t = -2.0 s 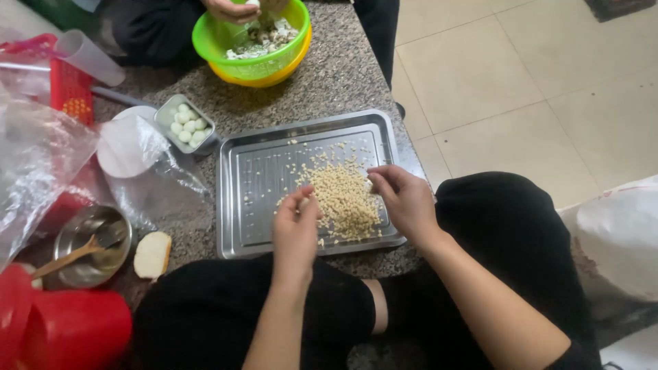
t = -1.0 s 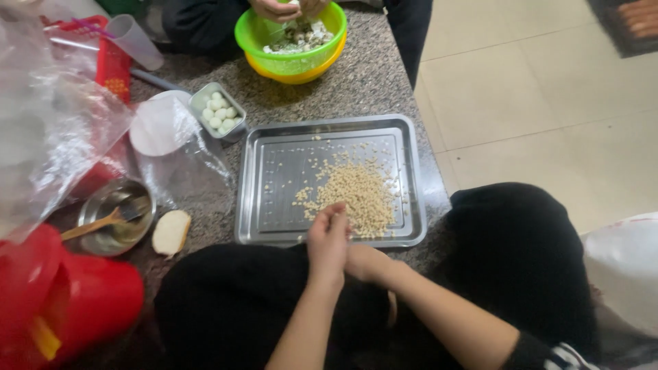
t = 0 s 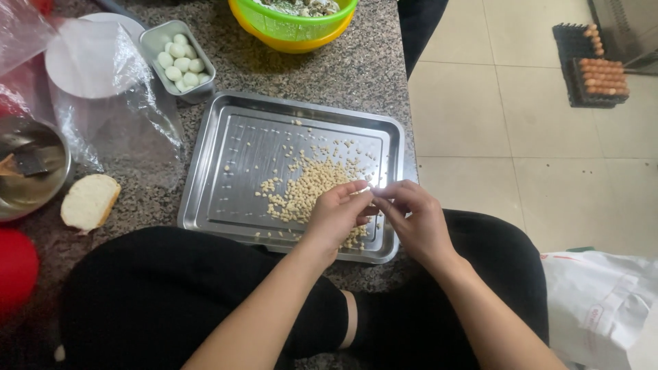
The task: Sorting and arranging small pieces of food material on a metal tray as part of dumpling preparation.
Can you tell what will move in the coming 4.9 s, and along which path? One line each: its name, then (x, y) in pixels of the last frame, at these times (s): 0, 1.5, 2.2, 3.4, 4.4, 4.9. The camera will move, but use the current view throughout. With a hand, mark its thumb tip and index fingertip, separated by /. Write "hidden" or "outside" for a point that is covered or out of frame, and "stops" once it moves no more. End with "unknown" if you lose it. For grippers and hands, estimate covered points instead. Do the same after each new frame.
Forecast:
left hand: (372, 196)/(363, 186) (363, 197)/(371, 211) (373, 196)/(371, 202) (373, 191)/(368, 193) (376, 192)/(366, 191) (365, 190)/(370, 179)
right hand: (375, 201)/(373, 193) (375, 204)/(371, 200) (376, 197)/(372, 188) (380, 198)/(390, 196) (393, 194)/(388, 181) (392, 194)/(387, 184)

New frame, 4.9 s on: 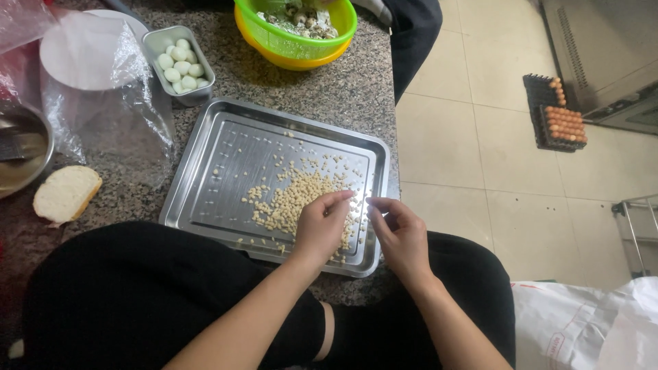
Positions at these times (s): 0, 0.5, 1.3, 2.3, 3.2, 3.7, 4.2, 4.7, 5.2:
small lump of pale dough: (349, 200) (353, 208) (347, 207) (352, 203) (351, 205) (356, 212) (356, 204) stops
left hand: (348, 206)/(353, 196) (354, 213)/(348, 194) (356, 213)/(343, 193) (357, 205)/(347, 193) (349, 203)/(344, 193) (364, 219)/(356, 197) (356, 207)/(345, 188) (362, 210)/(348, 191) (362, 209)/(350, 188)
right hand: (372, 212)/(369, 202) (362, 218)/(357, 202) (381, 208)/(379, 207) (363, 213)/(359, 203) (366, 209)/(363, 198) (372, 213)/(370, 216) (368, 216)/(370, 205) (366, 213)/(366, 208) (391, 203)/(382, 220)

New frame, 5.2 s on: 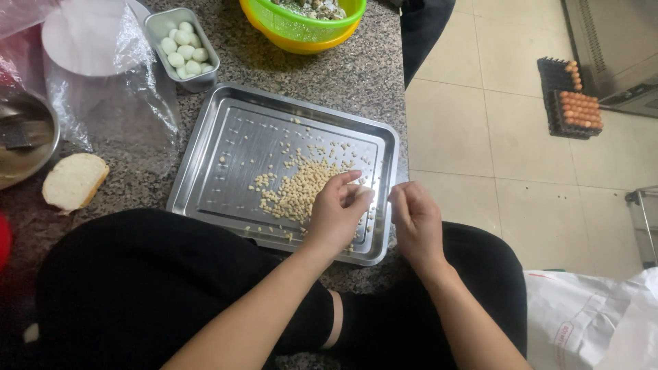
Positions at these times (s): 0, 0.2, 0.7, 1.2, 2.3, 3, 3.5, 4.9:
left hand: (370, 196)/(358, 175) (361, 197)/(352, 175) (373, 198)/(362, 183) (366, 196)/(358, 182) (363, 197)/(361, 184) (362, 197)/(362, 193) (361, 196)/(362, 191) (375, 199)/(364, 184)
right hand: (400, 190)/(391, 208) (381, 197)/(379, 188) (377, 199)/(375, 195) (391, 194)/(386, 209) (372, 203)/(373, 194) (410, 187)/(396, 205) (375, 198)/(372, 191) (380, 200)/(379, 196)

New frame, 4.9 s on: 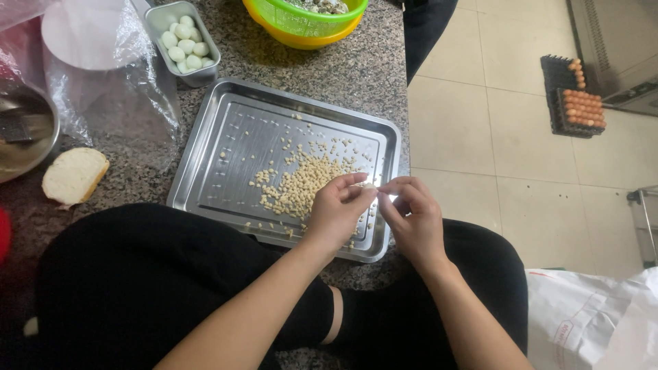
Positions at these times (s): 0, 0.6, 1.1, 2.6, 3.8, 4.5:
left hand: (375, 193)/(364, 178) (369, 194)/(364, 176) stops
right hand: (381, 194)/(380, 190) (386, 189)/(382, 193) (379, 195)/(387, 197) (401, 183)/(386, 197) (376, 192)/(376, 195) (370, 195)/(370, 188)

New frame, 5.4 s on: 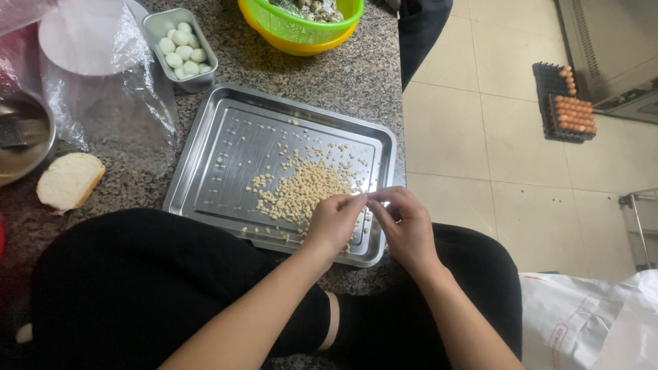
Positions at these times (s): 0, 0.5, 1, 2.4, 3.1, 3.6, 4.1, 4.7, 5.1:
left hand: (370, 200)/(365, 208) (367, 205)/(368, 212) (363, 190)/(358, 209) (353, 203)/(356, 193) (362, 200)/(359, 192) (356, 198)/(353, 192) (355, 199)/(357, 194) (354, 193)/(354, 191) (362, 198)/(360, 196)
right hand: (370, 201)/(368, 196) (386, 198)/(379, 203) (375, 202)/(375, 198) (369, 205)/(368, 200) (406, 187)/(390, 201) (378, 197)/(374, 191) (386, 198)/(382, 193) (373, 205)/(370, 193) (369, 204)/(366, 197)

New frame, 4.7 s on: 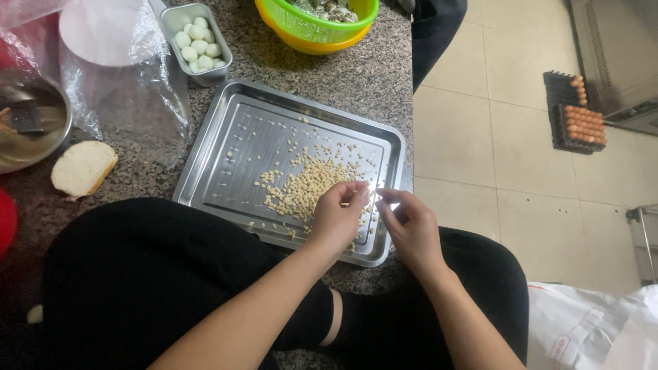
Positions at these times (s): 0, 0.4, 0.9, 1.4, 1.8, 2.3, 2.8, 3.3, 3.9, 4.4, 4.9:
small lump of pale dough: (365, 190) (371, 197) (380, 207) (370, 195) (370, 197) (382, 201) (368, 196) (376, 194) (364, 189) (364, 195) (371, 194)
left hand: (364, 193)/(364, 190) (371, 198)/(370, 196) (390, 210)/(383, 215) (370, 196)/(370, 194) (370, 199)/(374, 207) (385, 206)/(381, 210) (368, 197)/(379, 204) (382, 199)/(376, 204) (364, 187)/(368, 211) (362, 194)/(367, 192) (370, 199)/(369, 188)
right hand: (382, 204)/(380, 193) (379, 204)/(375, 196) (393, 203)/(391, 207) (393, 201)/(387, 191) (379, 203)/(379, 190) (392, 197)/(389, 194) (391, 196)/(387, 192) (385, 200)/(378, 192) (394, 195)/(388, 203) (390, 201)/(384, 190) (378, 205)/(376, 198)

